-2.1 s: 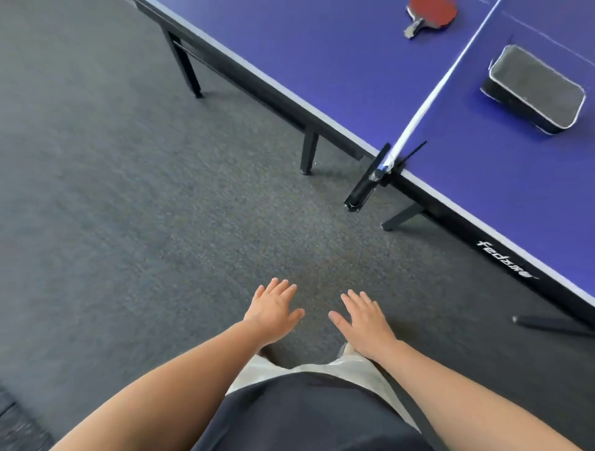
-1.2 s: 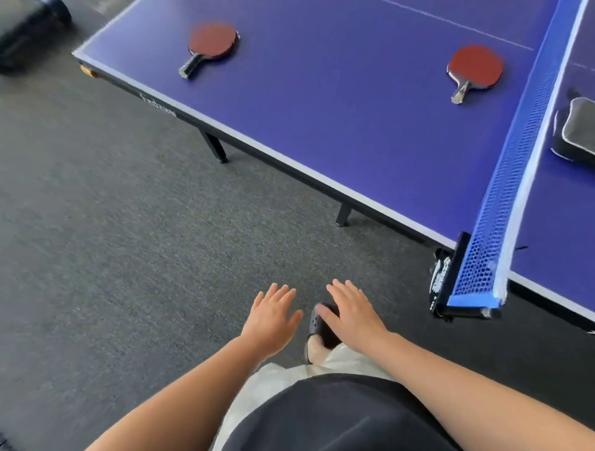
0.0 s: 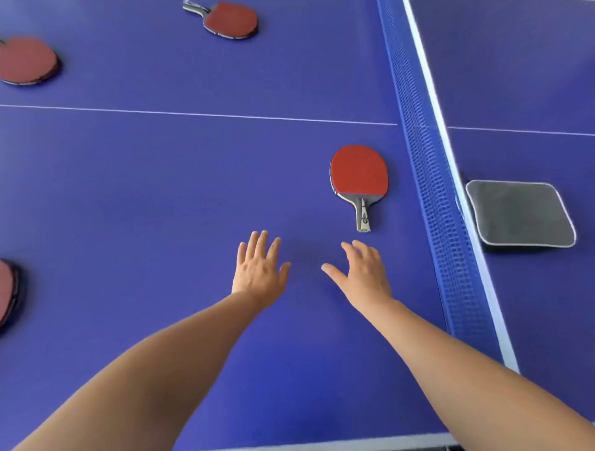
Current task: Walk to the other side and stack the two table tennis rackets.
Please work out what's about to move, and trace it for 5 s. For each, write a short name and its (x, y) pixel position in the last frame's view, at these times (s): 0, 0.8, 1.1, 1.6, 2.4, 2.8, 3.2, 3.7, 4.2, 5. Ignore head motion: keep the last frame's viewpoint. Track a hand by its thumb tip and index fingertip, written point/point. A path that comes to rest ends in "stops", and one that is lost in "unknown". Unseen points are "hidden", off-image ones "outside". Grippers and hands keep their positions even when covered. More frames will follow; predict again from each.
red table tennis racket: (359, 179) (357, 175) (351, 191) (255, 243) outside outside outside outside outside outside
red table tennis racket with dark handle: (6, 294) (6, 294) (6, 294) (6, 294) (6, 294) (6, 294) (6, 294) (4, 303) (11, 317) hidden
left hand: (286, 260)/(274, 235) (305, 212)/(289, 191) (304, 214)/(290, 192) (236, 267)/(236, 264) outside outside outside outside outside outside
right hand: (327, 265)/(346, 243) (347, 202)/(368, 181) (352, 225)/(362, 195) (253, 288)/(271, 250) outside outside outside/(3, 310) outside/(29, 330) (65, 406)/(105, 377) outside

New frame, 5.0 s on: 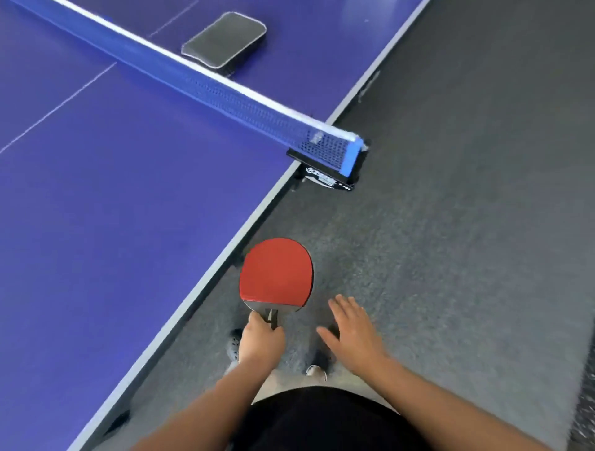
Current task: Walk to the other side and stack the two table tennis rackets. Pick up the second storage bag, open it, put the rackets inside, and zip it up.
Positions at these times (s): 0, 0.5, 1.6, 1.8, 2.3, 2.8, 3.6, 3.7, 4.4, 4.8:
red table tennis racket: (276, 277) (393, 241) (385, 70) (349, 67) (281, 79) (272, 85) stops
left hand: (275, 329)/(266, 324) (389, 270)/(374, 263) (408, 86)/(396, 89) (376, 79)/(369, 84) (310, 85)/(306, 88) (303, 87)/(296, 95) (319, 7)/(314, 9) outside outside outside
right hand: (318, 325)/(331, 296) (429, 286)/(440, 280) (444, 72)/(434, 79) (415, 56)/(404, 62) (344, 56)/(334, 49) (331, 53)/(320, 49) outside outside outside outside

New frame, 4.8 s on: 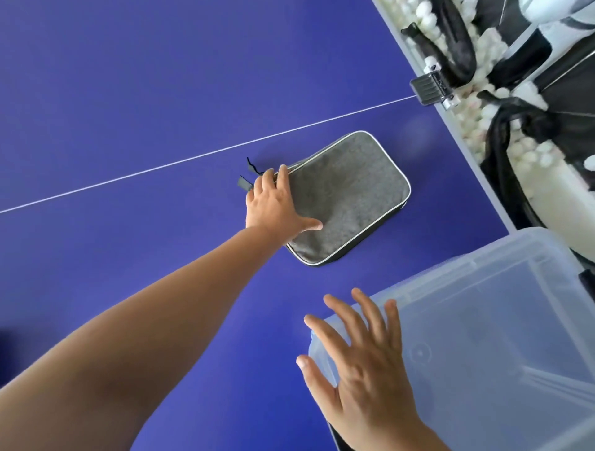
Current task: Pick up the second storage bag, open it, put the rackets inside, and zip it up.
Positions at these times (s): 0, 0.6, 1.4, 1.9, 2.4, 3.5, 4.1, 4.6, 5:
gray zippered racket bag with white piping: (342, 196) (343, 204) (188, 374) outside outside outside outside outside outside
left hand: (322, 224)/(281, 167) (321, 227)/(289, 188) (137, 420)/(114, 408) outside outside outside outside outside outside
right hand: (303, 355)/(309, 320) (304, 353)/(308, 319) (291, 359)/(314, 315) outside outside outside outside outside outside

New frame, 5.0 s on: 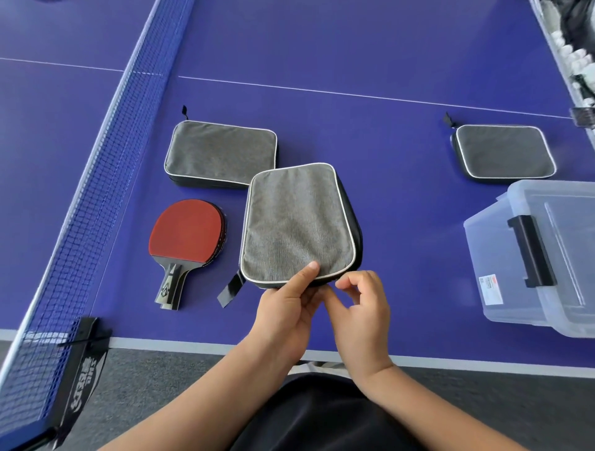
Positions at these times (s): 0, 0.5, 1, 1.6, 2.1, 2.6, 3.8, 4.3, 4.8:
gray zippered racket bag with white piping: (299, 225) (300, 221) (319, 247) (325, 277) (324, 287) (317, 293) (324, 285) (320, 280) (321, 272)
left hand: (319, 268)/(317, 265) (320, 275)/(313, 265) (307, 308)/(299, 283) (292, 299)/(270, 275) (291, 307)/(290, 297) (328, 299)/(325, 290) (308, 291)/(301, 282) (314, 294)/(325, 259) (294, 297)/(281, 239)
right hand: (326, 288)/(340, 287) (347, 295)/(345, 292) (383, 276)/(379, 272) (349, 308)/(345, 304) (369, 292)/(365, 290) (365, 294)/(369, 293) (392, 276)/(394, 262) (305, 318)/(324, 255) (336, 297)/(361, 246)

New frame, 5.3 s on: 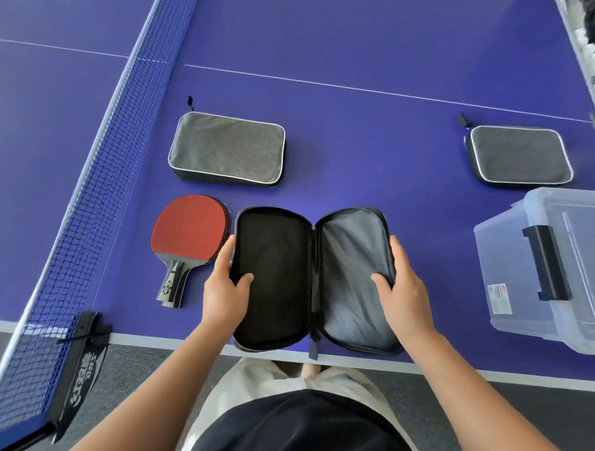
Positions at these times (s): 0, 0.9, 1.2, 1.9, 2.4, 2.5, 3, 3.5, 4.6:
red table tennis racket: (187, 236) (187, 236) (187, 236) (187, 232) (195, 231) (209, 230) (360, 254) (359, 257) (353, 254)
red table tennis racket with dark handle: (192, 240) (192, 240) (192, 240) (191, 236) (198, 234) (213, 233) hidden hidden hidden
left hand: (249, 276)/(233, 235) (293, 296)/(290, 264) (235, 276)/(213, 253) (190, 273)/(172, 274) (196, 276)/(185, 283) (210, 278)/(201, 286) (358, 302)/(345, 302) (340, 254)/(331, 256) (334, 252)/(326, 261)
right hand: (377, 273)/(393, 237) (326, 300)/(339, 272) (326, 298)/(343, 271) (297, 301)/(316, 274) (300, 300)/(316, 273) (299, 289)/(317, 266) (387, 262)/(389, 246) (385, 258)/(386, 244) (376, 257)/(388, 244)

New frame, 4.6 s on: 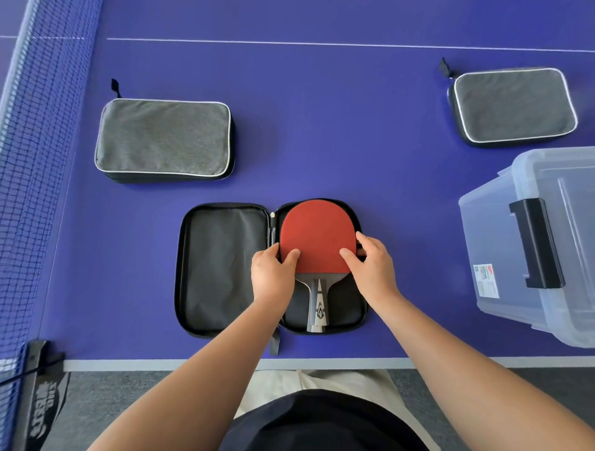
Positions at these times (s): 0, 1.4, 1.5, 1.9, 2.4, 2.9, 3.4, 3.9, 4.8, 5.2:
gray zippered racket bag with white piping: (272, 269) (318, 266) (322, 268) (322, 267) (321, 269) (301, 295) (270, 301) (286, 302) (295, 295) (288, 289)
left hand: (295, 249)/(289, 259) (340, 290)/(337, 261) (338, 286)/(337, 260) (329, 281)/(338, 260) (246, 239)/(243, 234) (218, 265)/(229, 262) (192, 271)/(187, 265) (236, 302)/(246, 300) (240, 303)/(243, 279) (242, 294)/(241, 272)
right hand: (344, 249)/(358, 231) (354, 269)/(366, 240) (361, 267)/(373, 243) (341, 241)/(347, 239) (320, 253)/(337, 217) (315, 314)/(321, 268) (293, 324)/(287, 279) (267, 319)/(244, 281) (246, 288)/(246, 284) (333, 278)/(326, 276)

